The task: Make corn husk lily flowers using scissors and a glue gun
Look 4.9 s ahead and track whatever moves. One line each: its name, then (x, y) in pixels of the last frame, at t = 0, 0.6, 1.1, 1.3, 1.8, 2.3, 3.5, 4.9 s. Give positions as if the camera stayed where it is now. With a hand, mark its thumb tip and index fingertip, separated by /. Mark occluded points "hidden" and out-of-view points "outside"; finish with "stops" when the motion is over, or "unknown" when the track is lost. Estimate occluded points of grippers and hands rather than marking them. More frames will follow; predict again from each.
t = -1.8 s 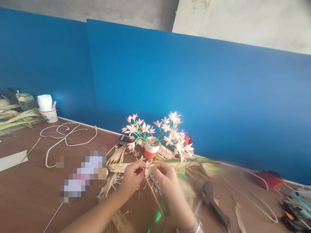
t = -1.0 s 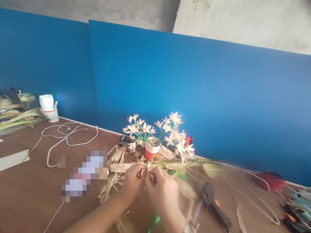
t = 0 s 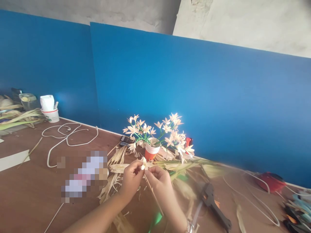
corn husk lily flower: (144, 164) (145, 166) (146, 166) (148, 168) (148, 168) (152, 163) (153, 166) (153, 166)
black glue gun: (212, 202) (212, 202) (212, 202) (212, 202) (212, 202) (212, 202) hidden (164, 188)
left hand: (143, 169)/(145, 169) (145, 168)/(147, 170) (144, 169)/(147, 168) (146, 170)/(149, 169) (148, 170)/(149, 164) (151, 168)/(148, 163) (156, 172)/(153, 174) (156, 174)/(153, 175)
right hand: (145, 169)/(146, 176) (146, 170)/(149, 177) (149, 173)/(148, 176) (151, 167)/(151, 175) (152, 167)/(153, 174) (156, 165)/(162, 175) unknown

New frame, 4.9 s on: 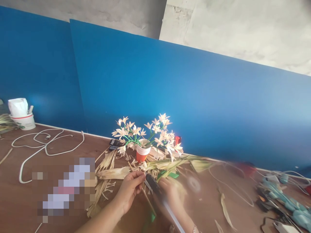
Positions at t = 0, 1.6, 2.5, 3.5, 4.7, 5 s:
corn husk lily flower: (144, 168) (143, 167) (141, 163) (141, 161) (141, 164) (143, 165)
black glue gun: (155, 188) hidden (197, 195) stops
small corn husk petal: hidden hidden hidden (137, 194) (149, 166) (146, 167)
left hand: (147, 175)/(144, 176) (145, 173)/(142, 174) (142, 168)/(139, 172) (141, 168)/(139, 170) (144, 170)/(141, 171) (144, 170)/(141, 172)

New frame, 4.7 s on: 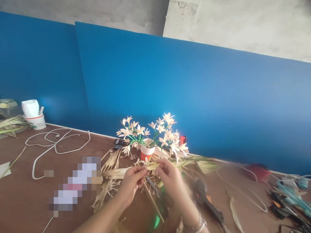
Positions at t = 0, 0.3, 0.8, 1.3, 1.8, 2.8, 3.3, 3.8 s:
left hand: (148, 170)/(146, 171) (149, 170)/(146, 172) (150, 173)/(147, 175) (150, 173)/(148, 176) (151, 173)/(148, 176) (150, 176)/(148, 179) (148, 177)/(149, 178) (148, 174)/(147, 176)
right hand: (158, 168)/(154, 163) (156, 169)/(151, 165) (155, 171)/(151, 166) (156, 172)/(151, 165) (158, 173)/(151, 166) (158, 174)/(150, 167) stops

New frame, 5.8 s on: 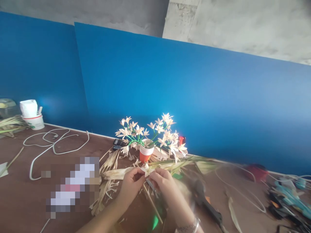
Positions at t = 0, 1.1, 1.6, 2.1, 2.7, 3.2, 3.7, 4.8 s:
left hand: (148, 175)/(145, 178) (144, 174)/(147, 174) (143, 174)/(148, 173) (141, 174)/(146, 172) (142, 175)/(146, 174) (143, 175)/(147, 174) (148, 177)/(149, 179) (148, 177)/(149, 181)
right hand: (151, 176)/(156, 182) (150, 175)/(154, 183) (149, 175)/(155, 182) (148, 175)/(150, 183) (146, 175)/(146, 181) (152, 172)/(155, 180) stops

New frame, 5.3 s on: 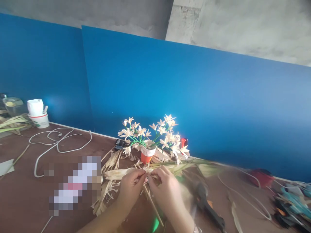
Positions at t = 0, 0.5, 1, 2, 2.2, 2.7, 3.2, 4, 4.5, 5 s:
corn husk lily flower: (147, 170) (147, 170) (153, 180) (148, 172) (146, 170) (146, 170) (147, 171) (147, 174) (150, 178) (146, 172)
left hand: (145, 174)/(148, 177) (145, 174)/(147, 178) (155, 183)/(154, 189) (149, 176)/(150, 180) (147, 174)/(148, 177) (143, 175)/(146, 173) (143, 176)/(148, 178) (145, 176)/(148, 179) (147, 180)/(152, 181) (144, 175)/(147, 175)
right hand: (153, 177)/(151, 179) (152, 177)/(149, 174) (156, 171)/(158, 178) (154, 175)/(157, 182) (153, 174)/(155, 182) (148, 179)/(152, 185) (146, 182)/(154, 187) (154, 170)/(155, 179) (155, 167)/(155, 176) unknown

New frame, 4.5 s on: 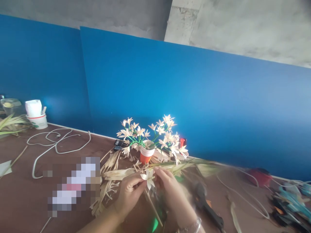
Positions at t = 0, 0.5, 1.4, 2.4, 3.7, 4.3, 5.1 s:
corn husk lily flower: (149, 178) (145, 172) (150, 181) (151, 182) (139, 165) (143, 168) (147, 177)
scissors: (154, 193) (154, 193) (154, 193) (154, 193) (154, 193) (156, 185) hidden
left hand: (146, 180)/(151, 182) (143, 175)/(146, 175) (151, 185)/(150, 186) (149, 185)/(151, 187) (142, 167)/(143, 168) (146, 172)/(146, 174) (144, 179)/(144, 181)

